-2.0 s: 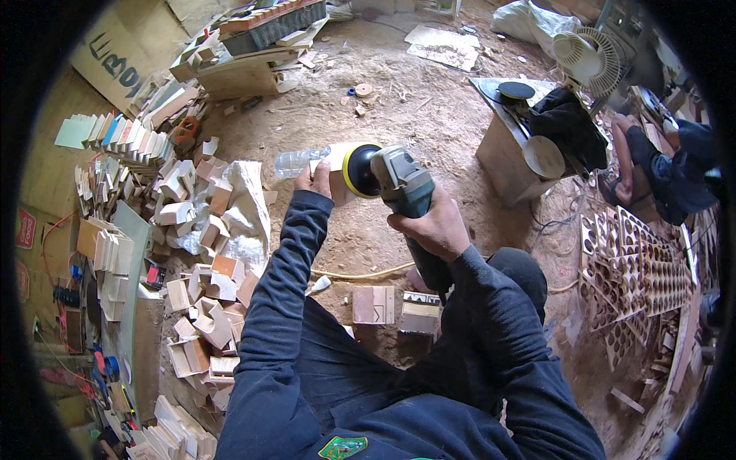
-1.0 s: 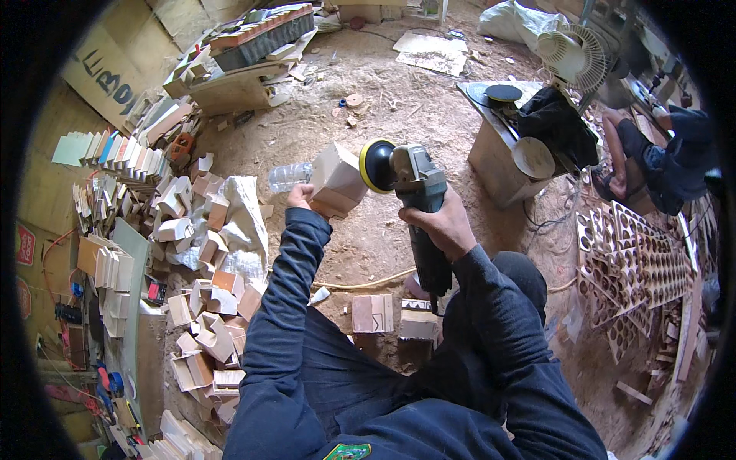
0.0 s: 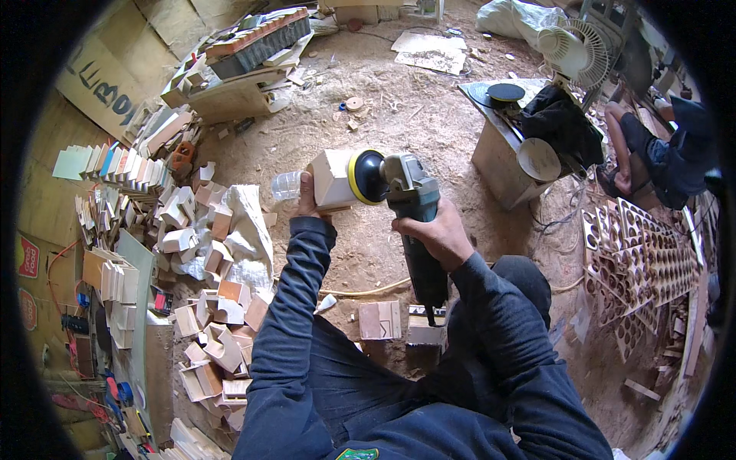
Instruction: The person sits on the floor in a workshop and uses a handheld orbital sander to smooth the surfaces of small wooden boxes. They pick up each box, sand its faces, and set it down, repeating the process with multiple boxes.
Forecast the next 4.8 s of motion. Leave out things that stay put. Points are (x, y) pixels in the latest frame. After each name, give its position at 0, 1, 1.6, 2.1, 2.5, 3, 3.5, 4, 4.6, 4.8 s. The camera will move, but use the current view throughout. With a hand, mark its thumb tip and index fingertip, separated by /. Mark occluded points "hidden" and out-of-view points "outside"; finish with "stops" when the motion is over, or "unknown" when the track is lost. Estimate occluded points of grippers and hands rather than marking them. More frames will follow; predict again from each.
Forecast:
handheld sander with yellow disc: (414, 205) (433, 212) (471, 250) (475, 255) (474, 263) (479, 266) (454, 260) (446, 252) (406, 221) (398, 219)
small pale wooden box: (336, 179) (203, 222) (173, 242) stops
small cream and brown wooden box: (177, 240) (177, 240) (219, 255) (207, 244) (180, 213) stops
small wooden box with orange-brown side: (232, 296) (232, 296) (232, 296) (232, 296) (232, 296) (237, 284) (256, 247) (253, 221) (251, 167) (292, 173)
left hand: (297, 176)/(313, 172) (192, 206)/(203, 206) (242, 254)/(235, 256) (176, 260)/(190, 253) (242, 263)/(231, 254) (238, 276)/(229, 253) (247, 260)/(235, 244) (264, 242)/(244, 255) (242, 168)/(242, 176) (277, 171)/(276, 170)
right hand: (394, 226)/(400, 206) (419, 225)/(425, 211) (459, 267)/(464, 246) (463, 278)/(470, 255) (461, 285)/(467, 263) (463, 290)/(471, 267) (442, 284)/(449, 260) (430, 279)/(437, 247) (390, 247)/(398, 212) (383, 245)/(395, 207)

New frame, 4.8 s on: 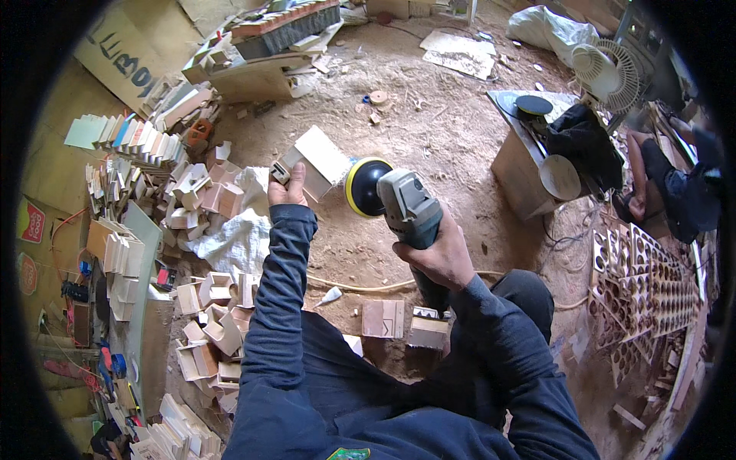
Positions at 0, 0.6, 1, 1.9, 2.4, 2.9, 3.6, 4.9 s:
handheld sander with yellow disc: (414, 221) (433, 213) (436, 211) (433, 214) (423, 227) (424, 220) (430, 213) (438, 203)
small wooden box with orange-brown side: (313, 163) (340, 166) (344, 168) (348, 177) (350, 183) (366, 200) (372, 203) (364, 195)
left hand: (296, 159)/(294, 157) (320, 153)/(319, 163) (324, 155)/(324, 171) (322, 163)/(329, 184) (310, 168)/(338, 166) (337, 180)/(366, 172) (338, 177)/(359, 179) (334, 175)/(346, 180)
right hand: (397, 246)/(413, 209) (413, 232)/(431, 204) (416, 231)/(433, 204) (418, 235)/(438, 207) (411, 249)/(428, 215) (409, 242)/(427, 210) (415, 235)/(429, 203) (420, 224)/(443, 198)

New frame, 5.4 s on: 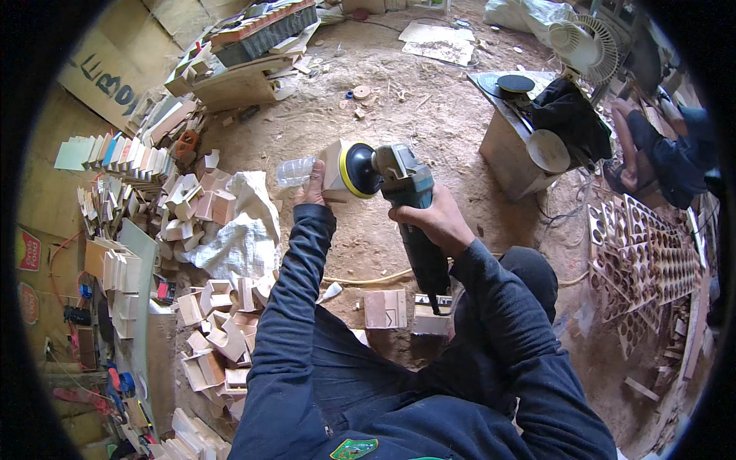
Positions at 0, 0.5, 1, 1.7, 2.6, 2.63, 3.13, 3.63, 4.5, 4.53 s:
handheld sander with yellow disc: (407, 192) (428, 190) (409, 191) (436, 198) (443, 211) (443, 210) (434, 208) (404, 206) (417, 201) (421, 196)
small wooden box with orange-brown side: (342, 170) (325, 159) (347, 170) hidden (195, 270) stops
small wooden box with dark markings: hidden hidden hidden hidden (233, 297) (233, 297) (239, 278) (275, 175) (340, 166) (339, 166)
left hand: (310, 161)/(317, 164) (281, 161)/(300, 153) (318, 162)/(335, 166) (249, 187)/(257, 184) (188, 279)/(177, 293) (193, 281)/(181, 293) (241, 292)/(216, 279) (268, 177)/(266, 175) (314, 147)/(319, 161) (312, 146)/(317, 160)
right hand: (394, 215)/(398, 198) (409, 205)/(413, 195) (393, 212)/(401, 189) (424, 205)/(429, 195) (432, 225)/(435, 214) (432, 226)/(434, 214) (423, 225)/(427, 209) (389, 230)/(398, 196) (403, 221)/(421, 192) (406, 216)/(425, 189)

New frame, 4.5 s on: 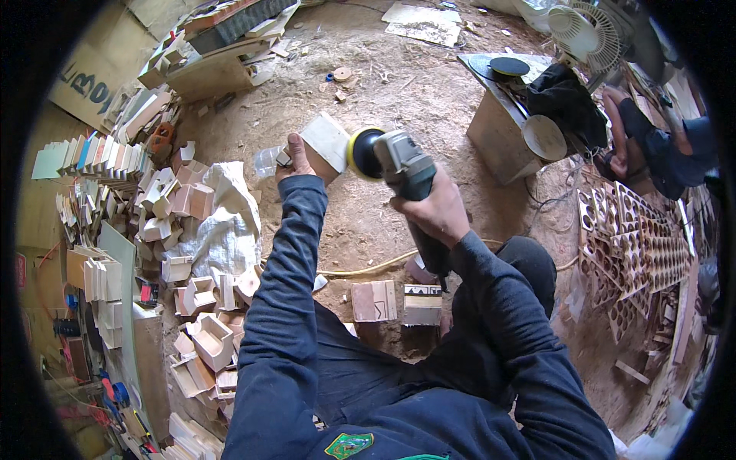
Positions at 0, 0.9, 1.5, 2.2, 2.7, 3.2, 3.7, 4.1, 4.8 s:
handheld sander with yellow disc: (409, 178) (406, 184) (415, 189) (422, 188) (410, 184) (432, 167) (409, 184) (424, 185) (421, 184)
small wooden box with dark markings: (321, 148) (318, 153) (327, 159) (324, 152) (345, 174) (347, 177) (346, 173) (325, 152) (332, 158)
left hand: (291, 129)/(297, 143) (268, 141)/(308, 132) (289, 152)/(318, 144) (279, 150)/(305, 140) (308, 148)/(328, 149) (304, 154)/(324, 158) (306, 152)/(331, 151) (276, 152)/(304, 145) (286, 155)/(309, 146)
right hand: (395, 200)/(413, 170) (394, 211)/(409, 172) (401, 215)/(413, 178) (412, 213)/(423, 180) (398, 211)/(409, 174) (413, 191)/(423, 166) (394, 211)/(410, 171) (412, 208)/(427, 177) (406, 208)/(419, 174)

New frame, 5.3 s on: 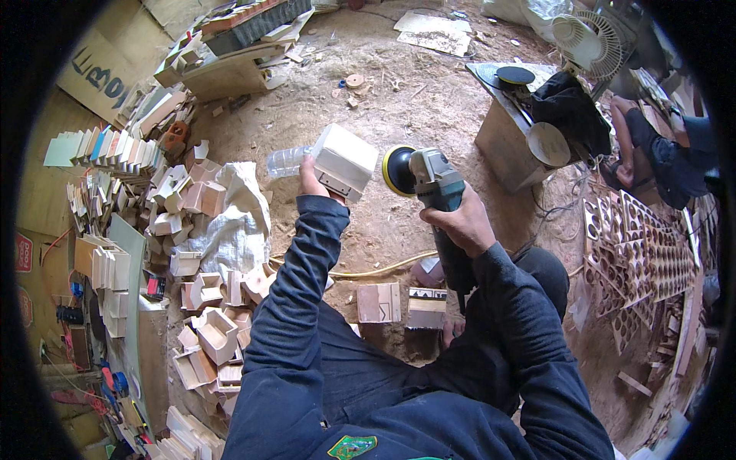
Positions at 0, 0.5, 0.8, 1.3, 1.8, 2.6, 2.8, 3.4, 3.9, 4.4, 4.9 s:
handheld sander with yellow disc: (439, 192) (423, 187) (439, 183) (449, 177) (415, 181) (432, 176) (417, 179) (440, 184) (434, 182) (441, 187) (452, 187)
small wooden box with dark markings: (343, 162) (353, 177) (343, 159) (347, 152) (341, 155) (342, 151) (342, 152) (345, 161) (370, 176) (353, 162) (294, 151)
left hand: (302, 156)/(322, 150) (321, 161)/(329, 162) (313, 152)/(323, 157) (318, 146)/(330, 153) (308, 146)/(321, 142) (299, 151)/(317, 138) (307, 150)/(327, 141) (301, 149)/(319, 146) (329, 153)/(349, 160) (312, 152)/(334, 155) (260, 159)/(271, 151)
right hand: (423, 212)/(436, 187) (409, 211)/(421, 178) (420, 207)/(433, 174) (430, 197)/(451, 173) (400, 210)/(405, 183) (412, 200)/(419, 179) (402, 207)/(413, 176) (424, 205)/(428, 187) (420, 210)/(427, 183) (424, 212)/(434, 180) (439, 201)/(446, 193)

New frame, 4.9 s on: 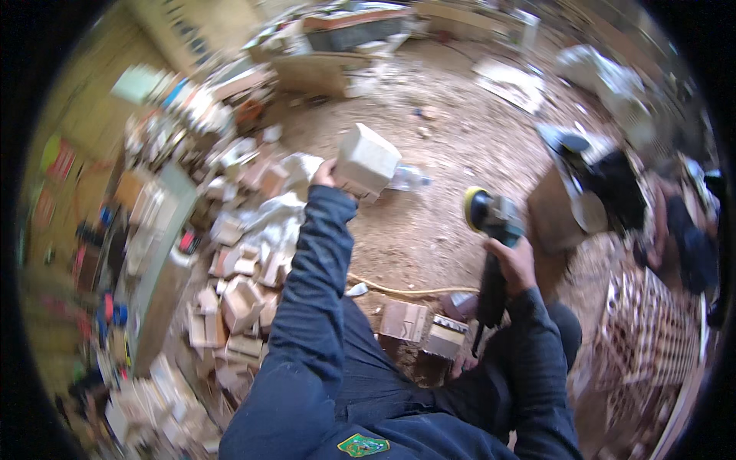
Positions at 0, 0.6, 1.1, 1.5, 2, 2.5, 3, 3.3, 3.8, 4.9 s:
handheld sander with yellow disc: (499, 232) (490, 237) (498, 257) (502, 256) (471, 249) (449, 235) (483, 240) (476, 240) (477, 241) (463, 233)
small wooden box with orange-brown side: (227, 231) (227, 231) (227, 231) (225, 228) (242, 203) (307, 154) (257, 184) (198, 165) hidden hidden
small wooden box with dark markings: (366, 161) (205, 156) hidden hidden hidden hidden hidden hidden hidden hidden
small wooden box with black pattern: (233, 261) (233, 261) (233, 261) (233, 261) (233, 261) (233, 261) (233, 261) (233, 261) (246, 233) (361, 177)
left hand: (334, 159)/(344, 154) (235, 176)/(213, 185) (251, 226)/(247, 219) (247, 226)/(244, 219) (242, 204)/(241, 201) (293, 164)/(298, 157) (279, 189)/(272, 186) (251, 216)/(241, 214) (242, 231)/(232, 228) (333, 159)/(330, 169)
right hand: (485, 241)/(492, 236) (478, 249)/(484, 238) (486, 275)/(490, 260) (494, 275)/(497, 260) (458, 266)/(465, 249) (432, 256)/(444, 229) (467, 257)/(476, 238) (463, 259)/(469, 241) (460, 258)/(470, 239) (446, 251)/(469, 225)

